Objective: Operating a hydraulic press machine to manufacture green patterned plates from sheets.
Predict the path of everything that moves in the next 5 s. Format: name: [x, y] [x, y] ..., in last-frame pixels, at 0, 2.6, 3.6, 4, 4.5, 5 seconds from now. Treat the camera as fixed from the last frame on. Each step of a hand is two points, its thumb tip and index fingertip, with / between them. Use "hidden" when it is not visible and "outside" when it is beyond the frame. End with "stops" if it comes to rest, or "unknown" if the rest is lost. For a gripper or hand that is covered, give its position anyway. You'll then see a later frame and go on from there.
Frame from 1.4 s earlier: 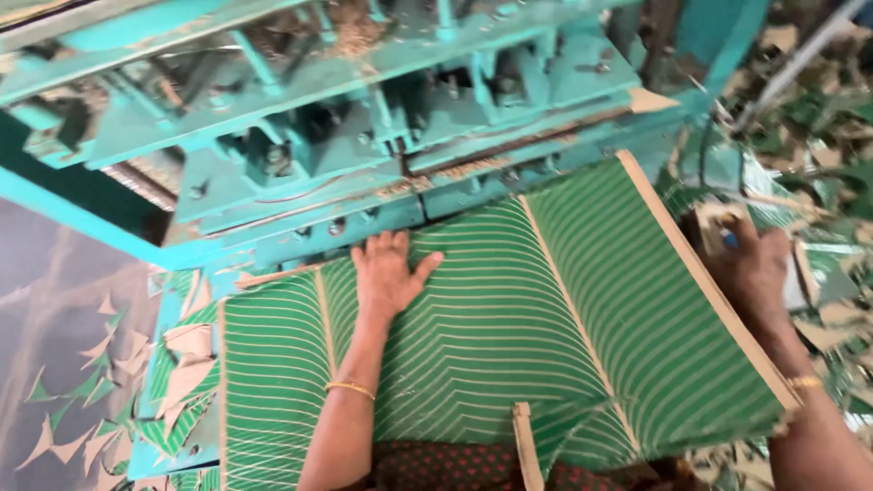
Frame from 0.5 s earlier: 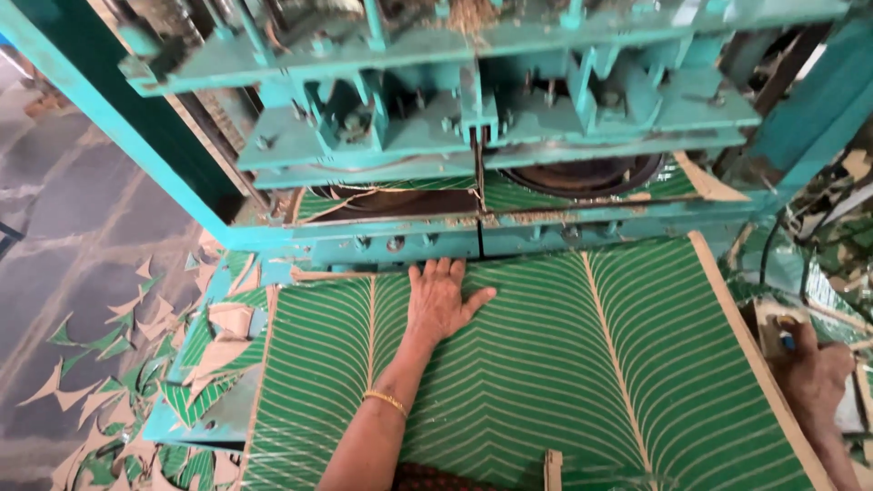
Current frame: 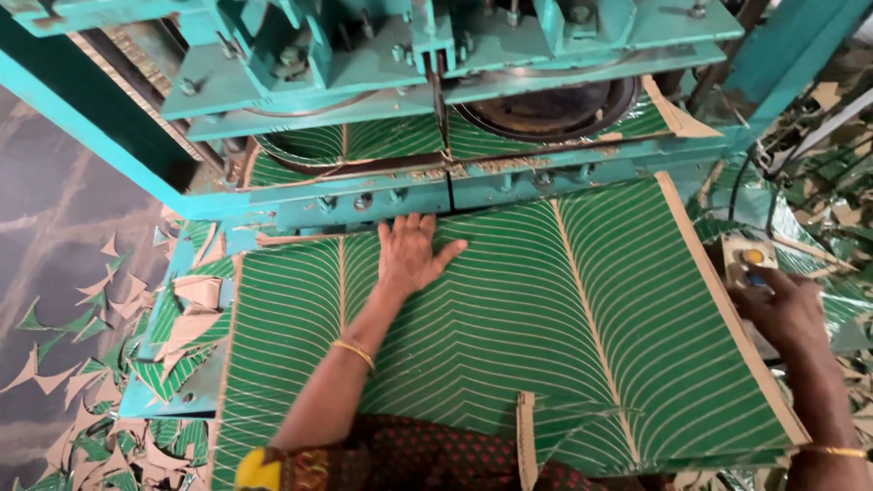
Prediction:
green leaf-patterned sheet: [464, 341] [471, 268] [464, 159] [455, 151] [450, 147] [448, 142]
green and tan sheet offcut: [562, 430] [519, 385] [388, 276] hidden hidden hidden
left hand: [464, 244]/[429, 218] [210, 380]/[186, 361] [231, 232]/[229, 222] [226, 216]/[222, 216] [235, 206]/[233, 198] [237, 211]/[229, 198]
right hand: [737, 293]/[756, 268] [751, 314]/[757, 280] [536, 297]/[503, 272] [689, 153]/[708, 138] [677, 133]/[679, 133] [668, 142]/[677, 141]

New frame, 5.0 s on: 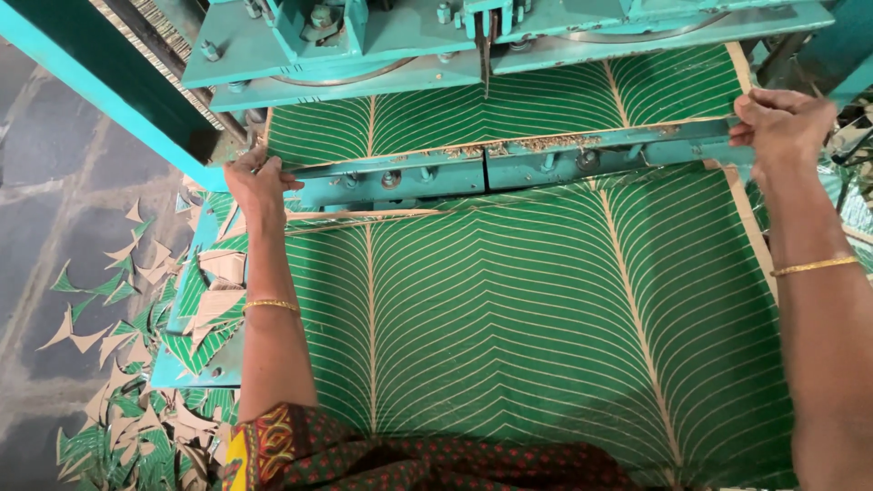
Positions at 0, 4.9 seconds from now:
left hand: [277, 157]/[269, 144] outside

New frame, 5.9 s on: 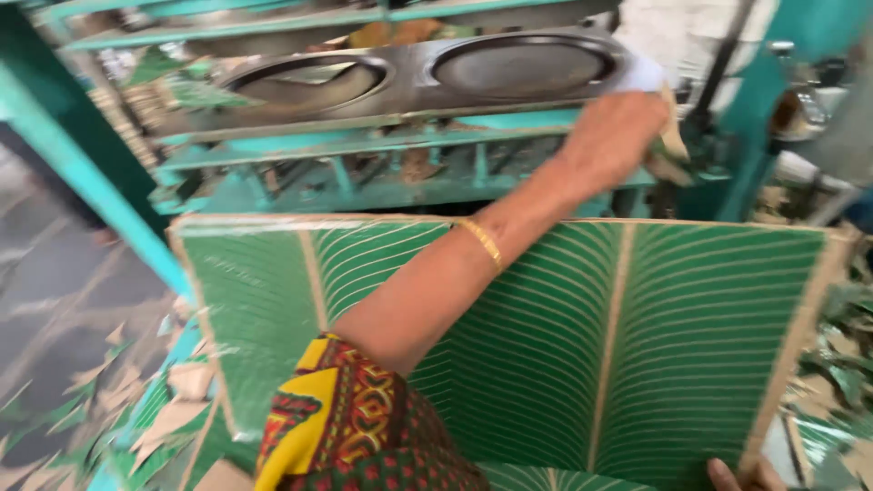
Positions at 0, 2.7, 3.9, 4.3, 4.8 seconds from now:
green leaf-patterned sheet: [471, 348] [455, 79] hidden hidden hidden
left hand: [646, 125]/[647, 122] [195, 106]/[186, 106] [258, 188]/[186, 153] [500, 459]/[508, 370] [492, 329]/[449, 322]
right hand: [716, 454]/[725, 432] [764, 77]/[764, 80] [709, 190]/[709, 200] [703, 411]/[740, 400] [694, 418]/[722, 383]

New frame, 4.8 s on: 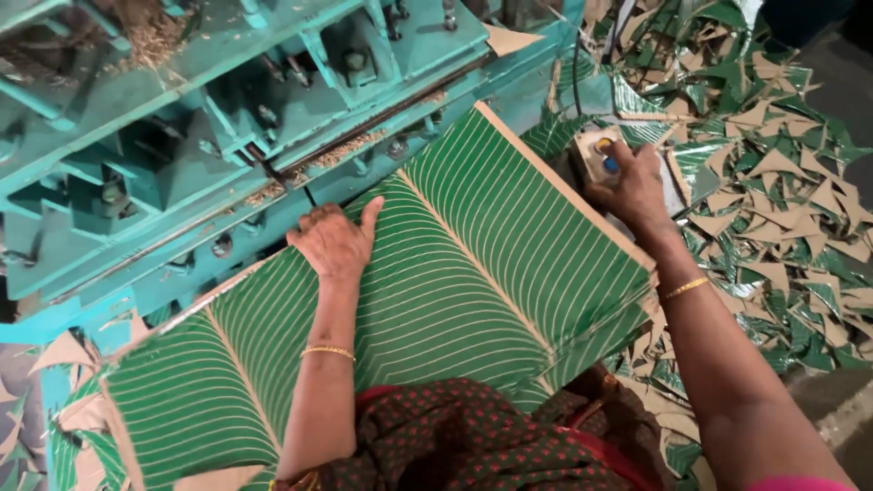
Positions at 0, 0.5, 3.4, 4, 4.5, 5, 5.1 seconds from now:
green leaf-patterned sheet: [382, 314] [382, 314] [382, 314] [395, 326] [422, 304] [392, 279] [386, 274]
left hand: [381, 200]/[332, 215] [367, 200]/[328, 213] [128, 411]/[130, 426] [161, 430]/[121, 463] outside/[118, 460] outside/[181, 488] outside/[173, 482]

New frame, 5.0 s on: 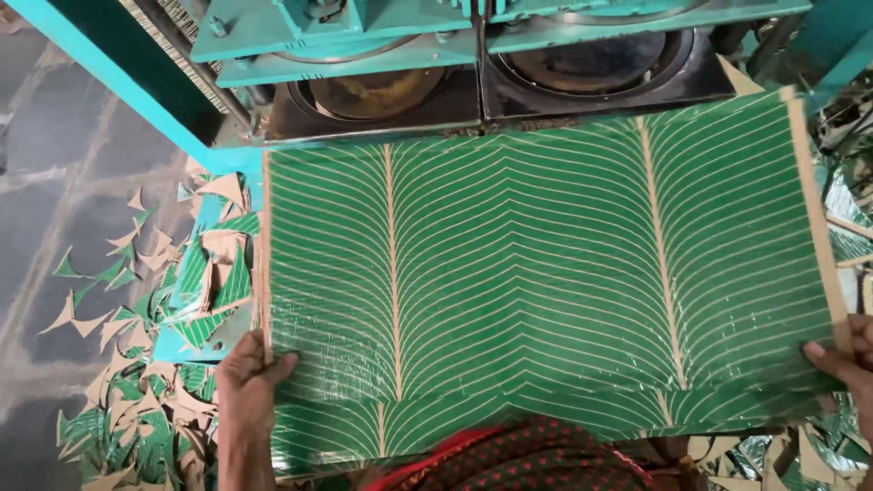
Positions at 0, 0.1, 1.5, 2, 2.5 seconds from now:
green leaf-patterned sheet: [521, 259] [521, 252] [492, 100] [509, 87] [509, 87]
left hand: [295, 361]/[288, 331] [294, 352]/[287, 323] [282, 154]/[277, 143] [265, 157]/[245, 143] [366, 331]/[347, 286]
right hand: [813, 345]/[820, 339] [810, 339]/[816, 331] [731, 109]/[734, 110] [775, 156]/[788, 136] [780, 284]/[810, 263]

